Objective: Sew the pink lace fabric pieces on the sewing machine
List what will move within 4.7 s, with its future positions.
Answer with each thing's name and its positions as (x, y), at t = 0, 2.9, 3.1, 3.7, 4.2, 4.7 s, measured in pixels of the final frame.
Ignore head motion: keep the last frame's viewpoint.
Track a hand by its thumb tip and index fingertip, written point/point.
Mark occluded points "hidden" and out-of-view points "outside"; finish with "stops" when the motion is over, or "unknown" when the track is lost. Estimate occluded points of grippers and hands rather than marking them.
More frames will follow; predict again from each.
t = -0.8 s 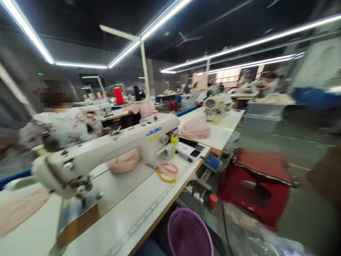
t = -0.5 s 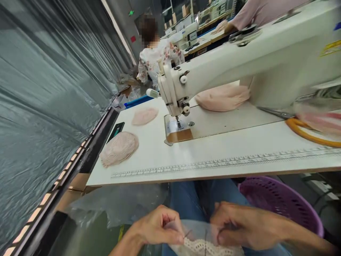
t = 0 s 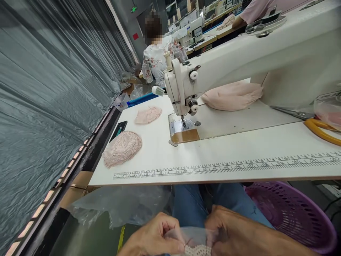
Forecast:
pink lace fabric piece: (194, 245) (203, 236) (202, 238) (207, 245) (210, 247) (205, 247)
left hand: (186, 250)/(176, 247) (206, 246)/(202, 246) (201, 240)/(200, 244) (204, 251)/(206, 250) outside/(207, 255) outside/(204, 253)

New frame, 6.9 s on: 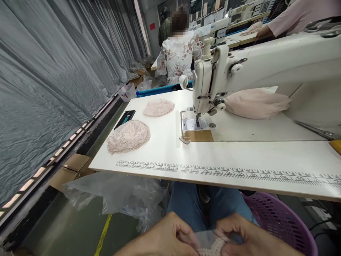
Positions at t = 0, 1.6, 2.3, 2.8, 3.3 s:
pink lace fabric piece: (209, 245) (215, 248) (208, 242) (201, 232) (137, 156)
left hand: outside/(200, 255) outside outside (203, 255)/(196, 251) unknown

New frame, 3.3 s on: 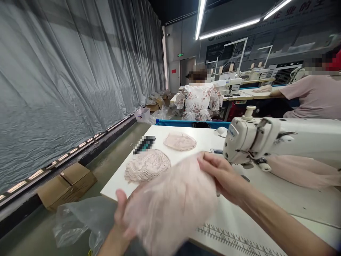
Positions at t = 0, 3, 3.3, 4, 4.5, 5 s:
pink lace fabric piece: (170, 205) (192, 188) (193, 187) (197, 183) stops

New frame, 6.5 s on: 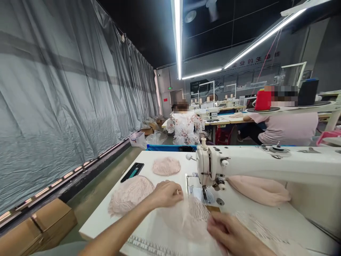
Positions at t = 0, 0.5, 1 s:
pink lace fabric piece: (181, 219) (182, 208) (182, 198)
sheer pink mesh piece: (184, 225) (183, 210) (182, 198)
right hand: (205, 219)/(211, 232) (233, 209)/(231, 210) (249, 188)/(250, 183)

